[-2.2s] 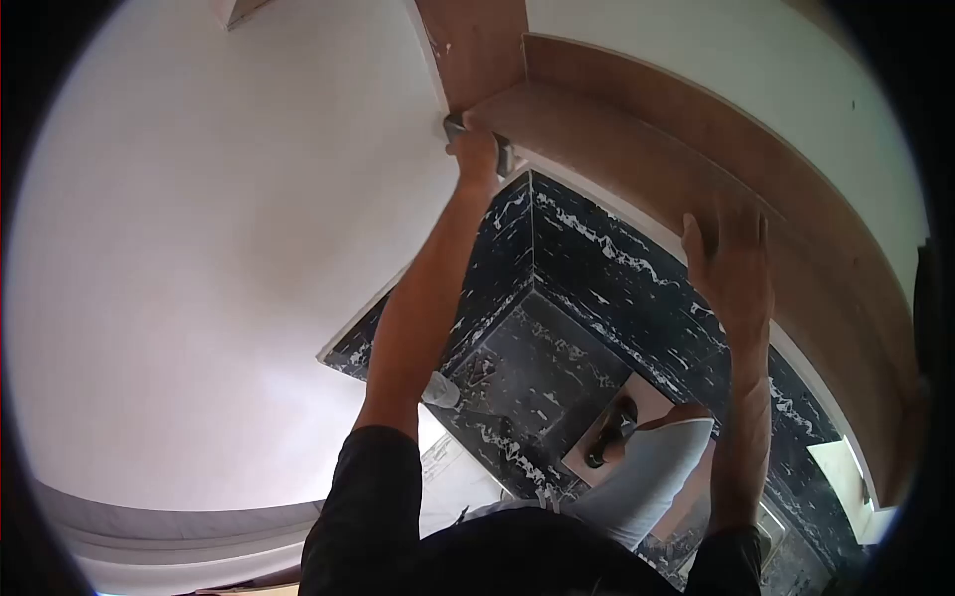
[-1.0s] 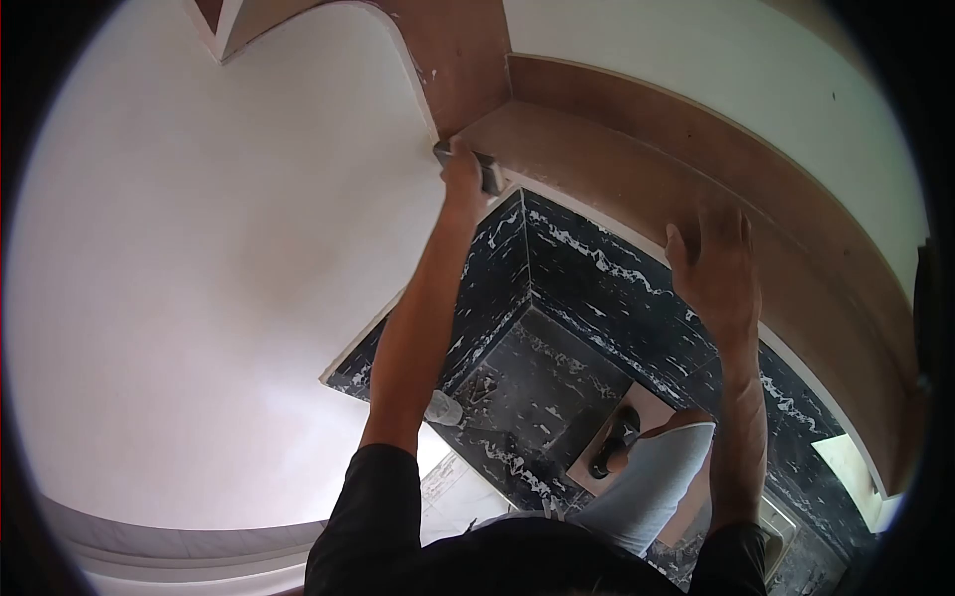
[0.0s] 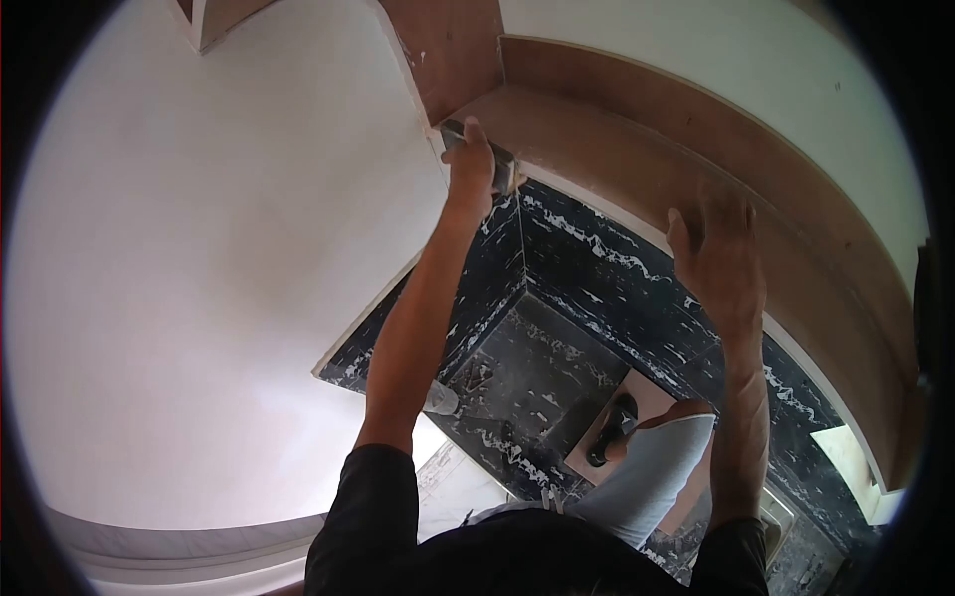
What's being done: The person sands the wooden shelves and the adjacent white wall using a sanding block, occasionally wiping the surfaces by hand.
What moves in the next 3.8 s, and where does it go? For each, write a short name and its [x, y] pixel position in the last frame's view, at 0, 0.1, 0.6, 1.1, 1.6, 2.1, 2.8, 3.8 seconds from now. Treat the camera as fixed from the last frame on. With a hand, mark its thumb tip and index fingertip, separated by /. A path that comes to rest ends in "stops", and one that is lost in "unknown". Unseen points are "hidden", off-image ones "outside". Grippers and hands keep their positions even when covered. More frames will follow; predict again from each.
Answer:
sanding block: [479, 155] [446, 142] [482, 159] [469, 153] [462, 148] [486, 159] [513, 266] [548, 341]
left hand: [467, 119]/[471, 138] [433, 113]/[452, 126] [468, 124]/[488, 135] [458, 120]/[482, 131] [451, 114]/[472, 123] [474, 121]/[475, 142] [510, 230]/[517, 249] [546, 356]/[530, 326]
right hand: [681, 215]/[708, 187] [682, 222]/[706, 195] [677, 217]/[704, 191] [681, 217]/[707, 195] [682, 221]/[708, 198] [677, 214]/[704, 190] [622, 296]/[631, 255] [557, 337]/[544, 339]

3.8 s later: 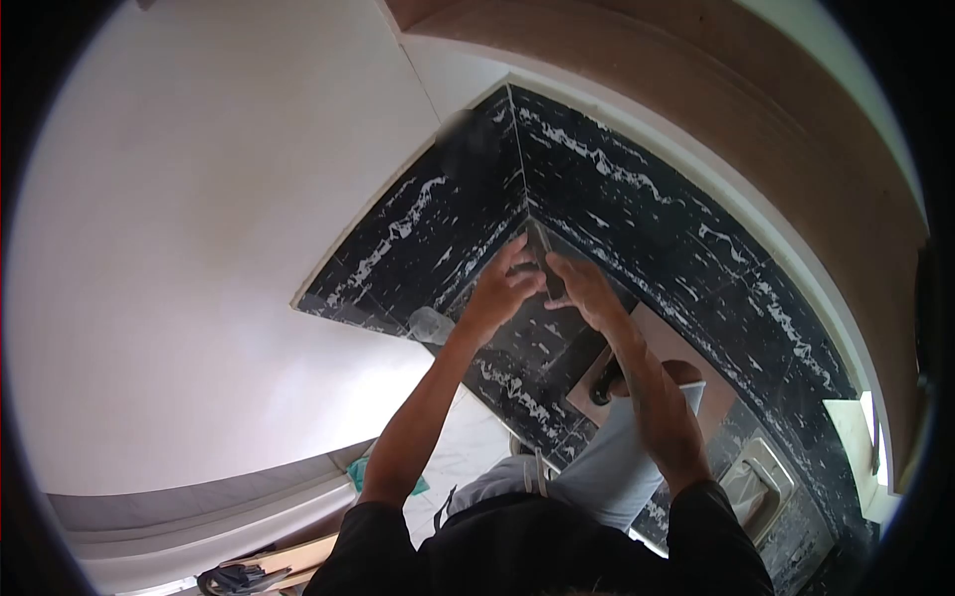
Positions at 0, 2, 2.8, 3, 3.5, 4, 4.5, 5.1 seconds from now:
sanding block: [543, 261] [587, 186] [533, 221] [534, 210] [634, 196] [549, 230] [607, 206] [607, 205]
left hand: [539, 277]/[522, 244] [477, 198]/[518, 201] [498, 192]/[535, 189] [489, 184]/[506, 184] [495, 176]/[506, 176] [526, 190]/[535, 184] [471, 199]/[479, 193] [498, 172]/[506, 174]
right hand: [552, 256]/[540, 259] [568, 216]/[581, 191] [556, 224]/[572, 198] [564, 228]/[570, 210] [600, 213]/[600, 204] [577, 223]/[547, 222] [592, 220]/[587, 207] [595, 212]/[584, 197]

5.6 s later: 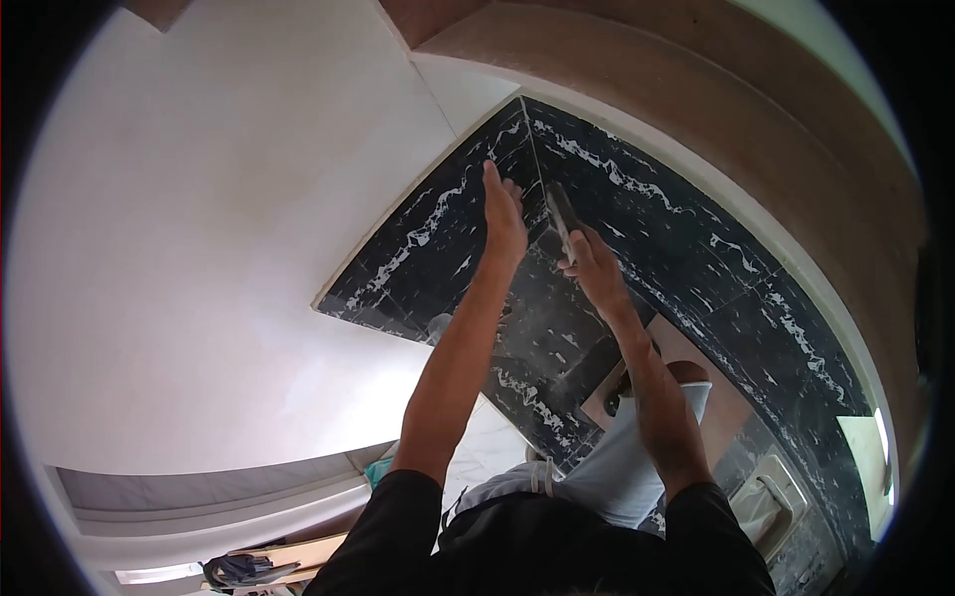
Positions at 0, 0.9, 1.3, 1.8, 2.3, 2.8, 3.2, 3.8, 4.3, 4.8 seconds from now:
sanding block: [563, 221] [567, 236] [577, 235] [571, 233] [575, 233] [568, 236] [571, 233] [571, 239] [583, 243] [536, 246]
left hand: [486, 164]/[494, 175] [458, 56]/[433, 52] [427, 72]/[428, 44] [412, 60]/[419, 62] [427, 69]/[447, 75] [509, 64]/[515, 74] [503, 61]/[508, 72] [462, 67]/[479, 73] [413, 150]/[418, 143] [376, 256]/[379, 241]
right hand: [576, 232]/[567, 228] [578, 244]/[573, 242] [590, 243]/[582, 246] [584, 245]/[579, 246] [588, 244]/[580, 244] [579, 244]/[574, 241] [584, 245]/[579, 243] [591, 235]/[571, 243] [609, 238]/[581, 248] [562, 237]/[535, 234]

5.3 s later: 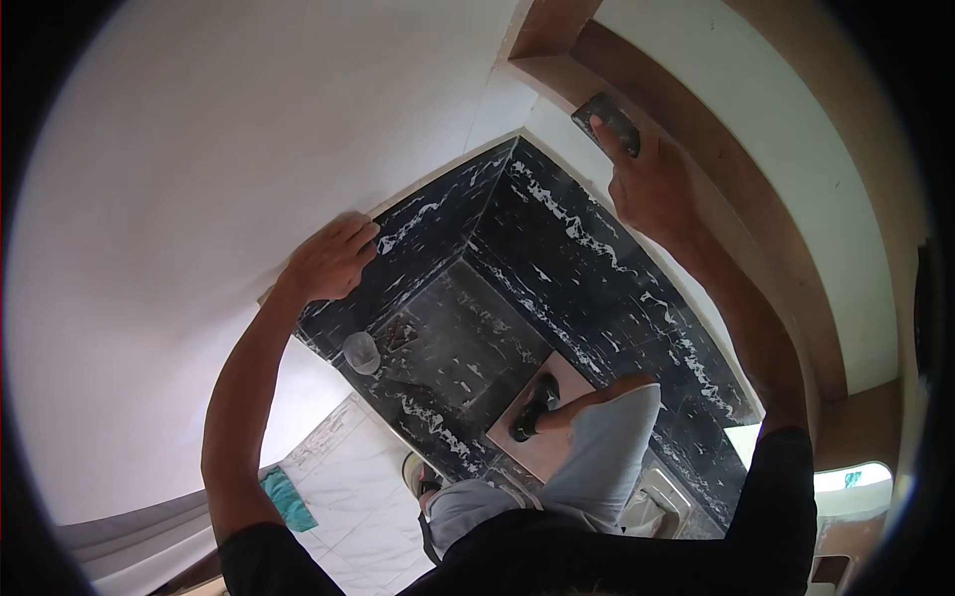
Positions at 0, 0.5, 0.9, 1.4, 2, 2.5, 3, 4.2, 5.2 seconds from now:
sanding block: [607, 127] [596, 122] [579, 117] [602, 152] [616, 158] [613, 153] [614, 151] [521, 69] [551, 102]
right hand: [619, 170]/[597, 121] [603, 153]/[577, 118] [582, 141]/[550, 112] [606, 168]/[572, 140] [623, 177]/[585, 146] [616, 171]/[579, 139] [625, 178]/[585, 145] [542, 105]/[513, 80] [561, 139]/[549, 109]

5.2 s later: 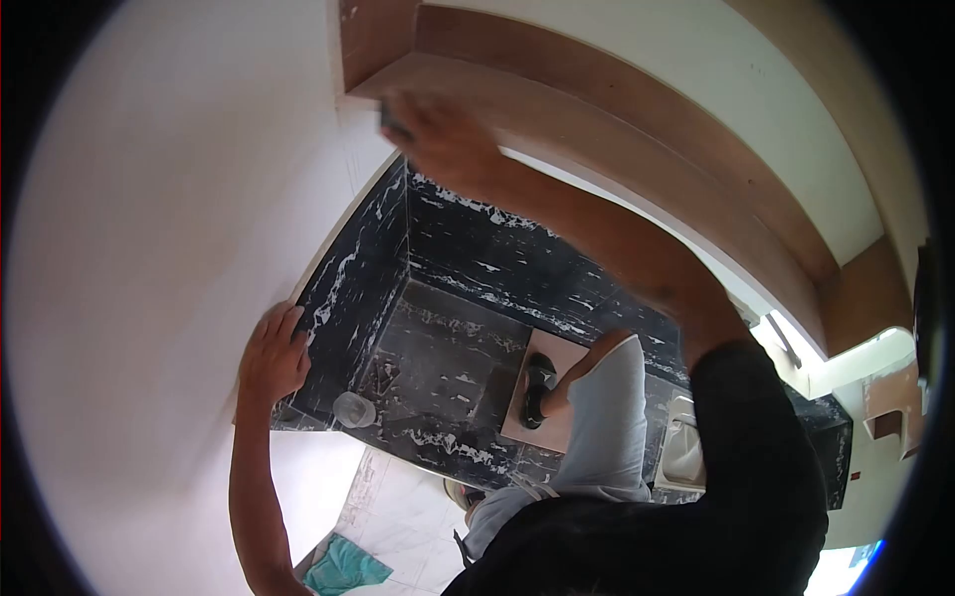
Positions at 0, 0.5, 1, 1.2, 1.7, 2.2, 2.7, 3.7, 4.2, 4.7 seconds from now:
sanding block: [400, 119] [487, 135] [703, 254] [739, 286] [407, 112] [355, 110] [493, 297] stops
left hand: [302, 350]/[299, 342] [303, 346]/[299, 338] [302, 350]/[301, 343] [304, 349]/[304, 339] [304, 351]/[303, 344] [303, 351]/[301, 343] [320, 331]/[318, 311] [389, 99]/[380, 104] [365, 98]/[359, 102] [370, 102]/[364, 108]
right hand: [427, 151]/[400, 128] [500, 165]/[466, 141] [695, 270]/[681, 255] [731, 302]/[722, 289] [424, 149]/[407, 119] [382, 137]/[359, 116] [493, 314]/[477, 286] [498, 318]/[484, 290] stops

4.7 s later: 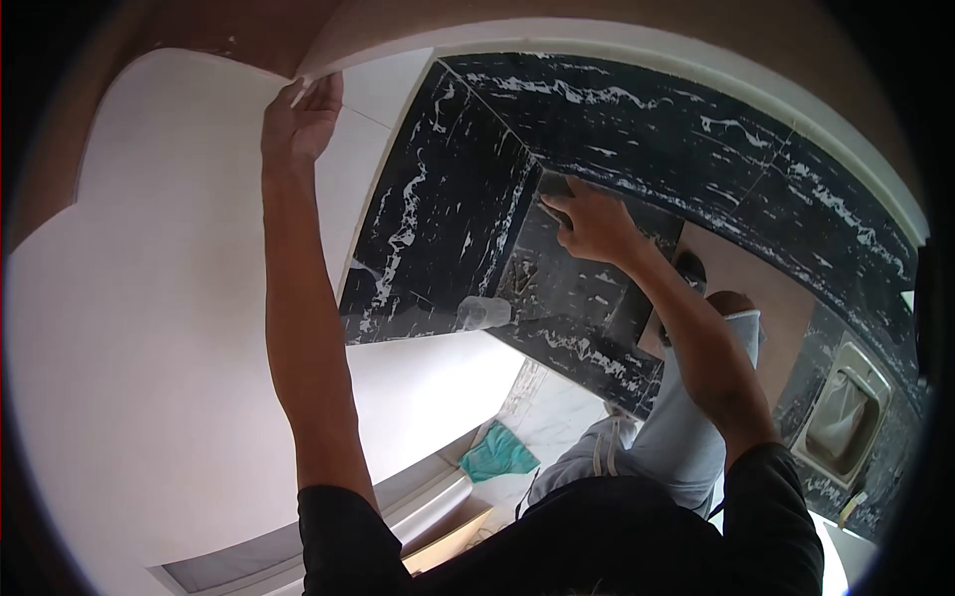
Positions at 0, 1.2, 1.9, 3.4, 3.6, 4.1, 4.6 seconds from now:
sanding block: [560, 201] [625, 306] [483, 142] [312, 105] [307, 99] [278, 111] [322, 101]
left hand: [300, 80]/[315, 76] [390, 273]/[398, 250] [388, 272]/[391, 256] [382, 271]/[381, 260] stops
right hand: [567, 227]/[545, 195] [635, 334]/[613, 303] [499, 112]/[459, 119] [320, 80]/[318, 79] [325, 84]/[321, 82] [278, 102]/[284, 95] [323, 106]/[322, 85]

